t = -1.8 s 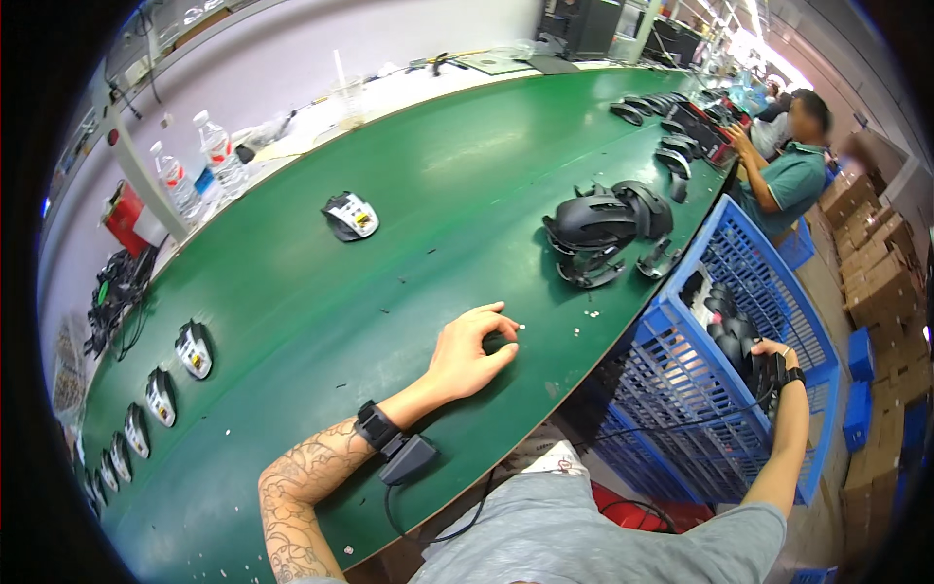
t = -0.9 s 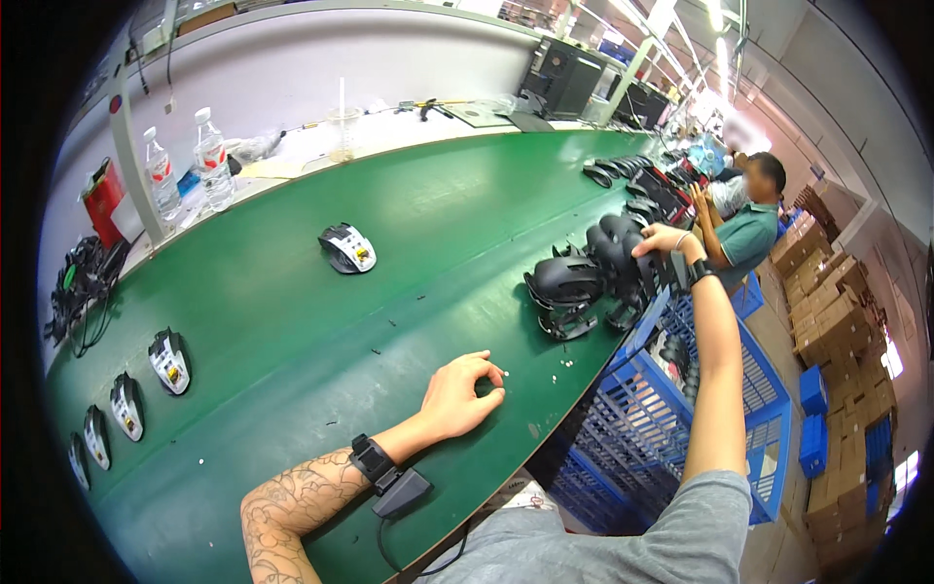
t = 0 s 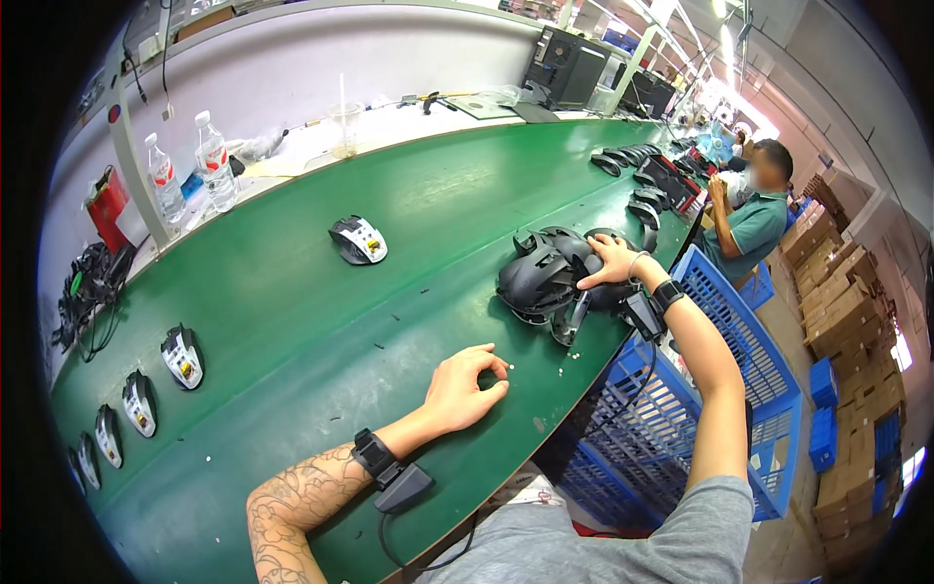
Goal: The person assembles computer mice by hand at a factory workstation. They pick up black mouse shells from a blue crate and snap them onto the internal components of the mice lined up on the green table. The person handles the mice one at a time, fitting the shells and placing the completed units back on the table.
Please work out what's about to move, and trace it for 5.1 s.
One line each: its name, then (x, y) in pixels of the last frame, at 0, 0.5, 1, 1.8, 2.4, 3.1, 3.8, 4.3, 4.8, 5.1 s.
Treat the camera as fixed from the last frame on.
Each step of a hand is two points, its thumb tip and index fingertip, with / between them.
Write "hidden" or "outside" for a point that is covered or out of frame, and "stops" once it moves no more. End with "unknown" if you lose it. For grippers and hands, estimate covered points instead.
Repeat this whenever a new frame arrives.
stack of black mouse shells: hidden hidden (682, 345) (680, 344) (683, 344) (678, 352) (703, 378) hidden hidden hidden
left hand: (502, 386)/(498, 381) (494, 392)/(491, 384) (486, 393)/(482, 385) (483, 397)/(475, 387) (487, 397)/(478, 387) (483, 396)/(479, 386) (486, 395)/(482, 386) (492, 387)/(490, 377) stops
right hand: (582, 289)/(592, 238) (666, 287)/(668, 257) (679, 371)/(693, 336) (679, 362)/(692, 337) (675, 357)/(693, 339) (668, 362)/(692, 339) (697, 391)/(716, 367) (682, 359)/(696, 344) (601, 340)/(607, 317) (599, 343)/(605, 320)

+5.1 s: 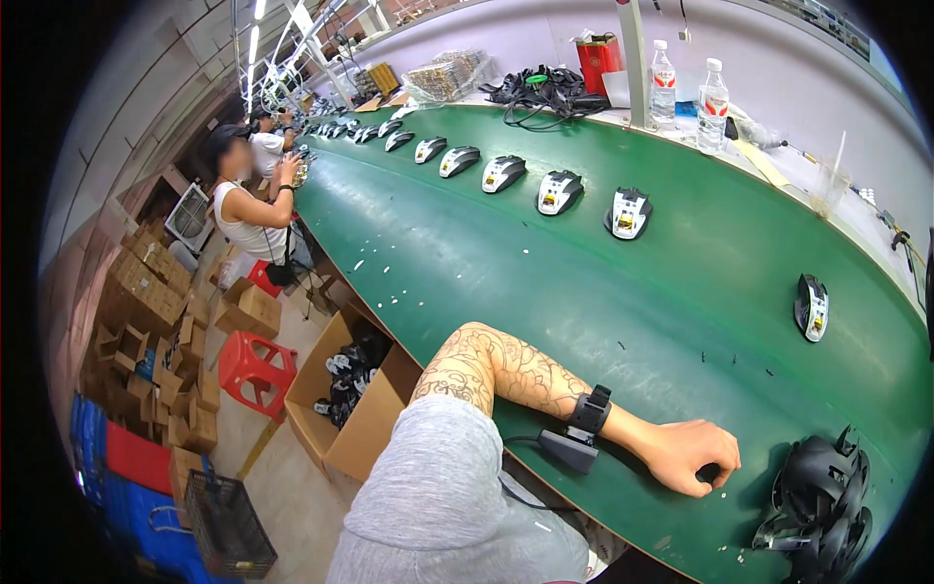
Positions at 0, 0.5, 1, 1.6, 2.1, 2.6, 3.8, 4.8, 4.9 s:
stack of black mouse shells: hidden hidden hidden hidden (815, 547) (765, 479) (745, 496) stops
left hand: (702, 489)/(707, 481) (704, 495)/(708, 485) (700, 497)/(703, 489) (689, 482)/(699, 473) (694, 490)/(703, 483) (737, 452)/(748, 415) (785, 357)/(777, 380) (784, 271)/(786, 283) (784, 263)/(786, 274)

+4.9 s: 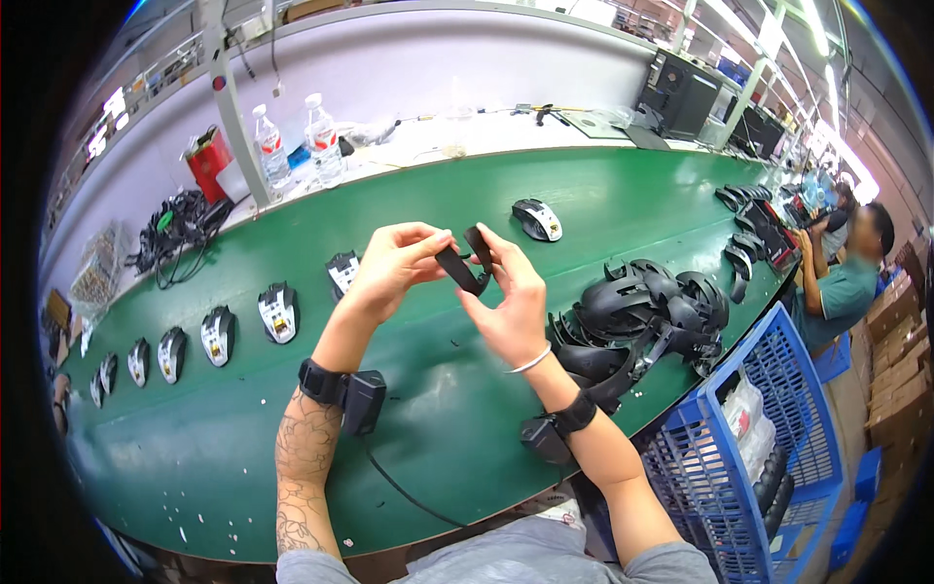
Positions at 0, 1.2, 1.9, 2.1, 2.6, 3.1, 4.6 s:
black mouse top shell: (467, 264) (492, 267) (445, 302) (444, 300) (429, 310) (387, 333) (370, 339)
white and black mouse body: (537, 220) (414, 246) (370, 336) (365, 337) (357, 337) (377, 338) (367, 349)
left hand: (447, 231)/(454, 234) (434, 261)/(398, 224) (385, 360)/(344, 302) (382, 358)/(337, 307) (375, 357)/(325, 305) (375, 344)/(358, 302) (364, 337)/(355, 316)
right hand: (466, 288)/(480, 232) (484, 290)/(495, 259) (438, 331)/(442, 290) (434, 335)/(440, 288) (423, 344)/(433, 286) (395, 376)/(411, 317) (407, 343)/(406, 361)

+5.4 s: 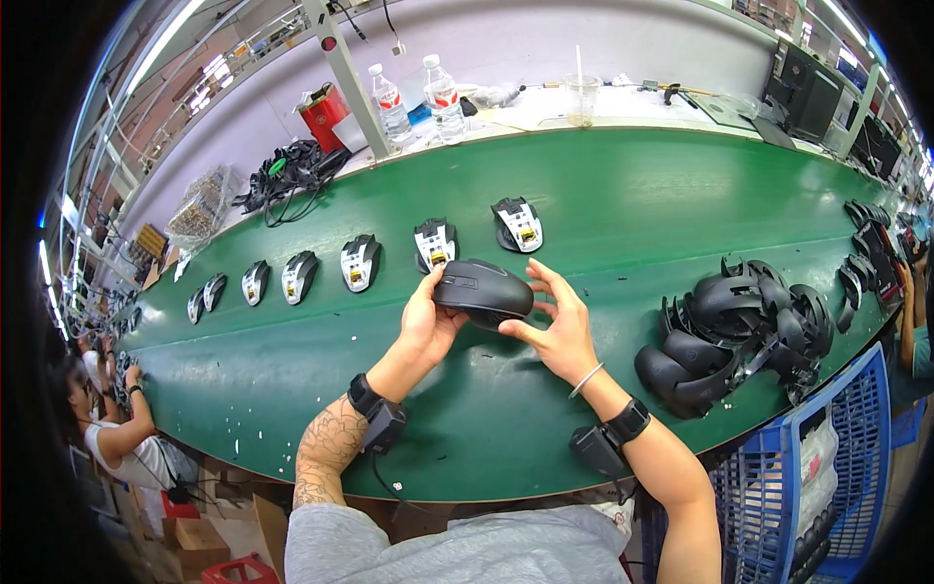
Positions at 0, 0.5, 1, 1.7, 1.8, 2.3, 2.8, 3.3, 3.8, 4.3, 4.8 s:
black mouse top shell: (485, 289) (507, 282) (529, 247) (582, 226) stops
black mouse top shell: hidden hidden hidden hidden hidden hidden hidden (752, 377) (689, 315) (564, 281) (568, 272)
white and black mouse body: (483, 302) (506, 291) (528, 256) (582, 230) stops
white and black mouse body: (517, 225) (517, 225) (517, 225) (519, 215) (489, 225) (491, 244) (491, 244) (491, 244) (491, 244) (491, 244) (535, 233)
white and black mouse body: (435, 244) (435, 244) (435, 244) (435, 244) (435, 244) (435, 244) (435, 244) (435, 244) (435, 244) (435, 244) (473, 236)
left hand: (437, 264)/(457, 269) (473, 270)/(501, 304) (536, 338)/(532, 326) outside (596, 573)/outside outside outside outside (551, 484)/(555, 488) (543, 263)/(549, 277) (552, 222)/(515, 202)
right hand: (505, 310)/(524, 280) (527, 291)/(537, 268) (537, 261)/(568, 229) (503, 232)/(512, 205) (478, 239)/(487, 212) (548, 320)/(560, 265) (714, 343)/(747, 361) (735, 351)/(751, 360) (654, 346)/(708, 288) (567, 301)/(572, 251) (569, 289)/(568, 260)

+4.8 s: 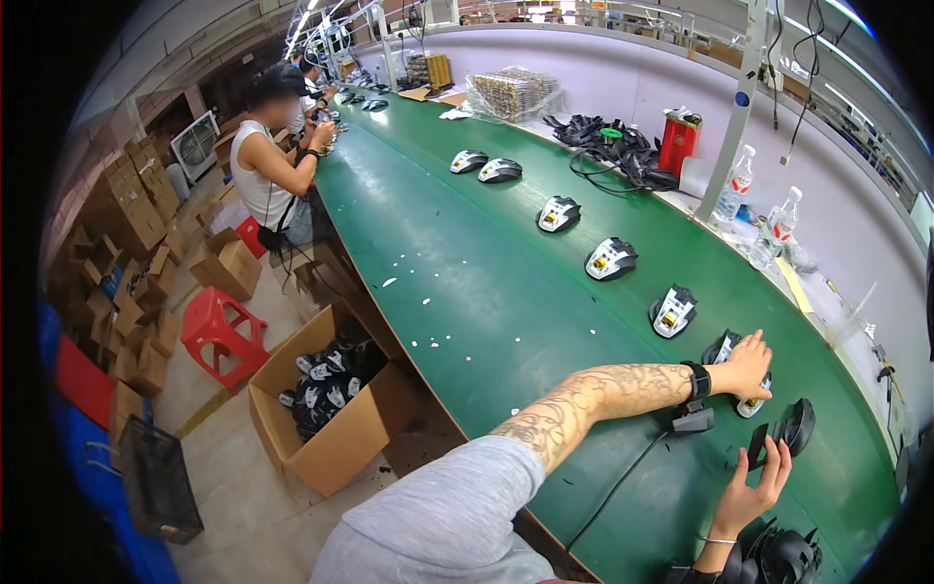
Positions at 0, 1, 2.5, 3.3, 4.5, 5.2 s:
black mouse top shell: (762, 445) (743, 427) (758, 435) (750, 421) (736, 417) (738, 419)
white and black mouse body: (752, 391) (735, 419) (751, 437) (745, 423) (728, 421) (729, 422)
left hand: (769, 397)/(761, 356) (754, 391)/(749, 379) (766, 395)/(764, 405) (763, 428)/(758, 385) (741, 415)/(744, 397) (728, 374)/(737, 389)
right hand: (750, 456)/(771, 438) (719, 454)/(767, 427) (752, 443)/(782, 421) (761, 441)/(783, 420) (744, 444)/(740, 446) (731, 446)/(774, 428)

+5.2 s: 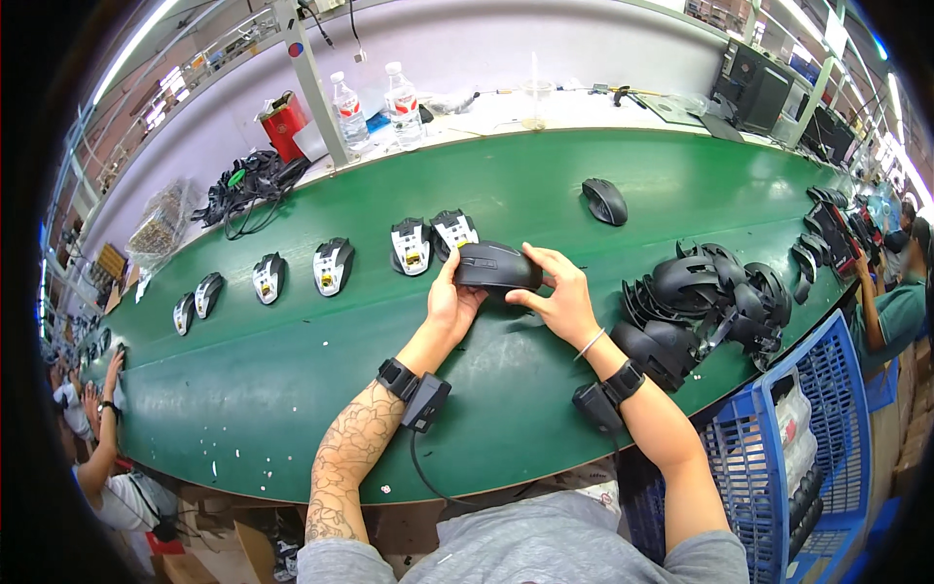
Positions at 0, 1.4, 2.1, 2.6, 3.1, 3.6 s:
black mouse top shell: (496, 267) (498, 262) (503, 260) (509, 253) (489, 262) (490, 261)
white and black mouse body: (493, 277) (498, 273) (503, 267) (508, 260) (485, 268) (485, 267)
left hand: (452, 251)/(475, 248) (456, 246)/(493, 251) (501, 271)/(510, 290) (506, 275)/(518, 281) (494, 270)/(494, 255) (507, 282)/(497, 254)
right hand: (510, 293)/(532, 240) (519, 277)/(535, 252) (526, 268)/(536, 261) (524, 276)/(545, 242) (516, 279)/(516, 269) (523, 284)/(517, 278)

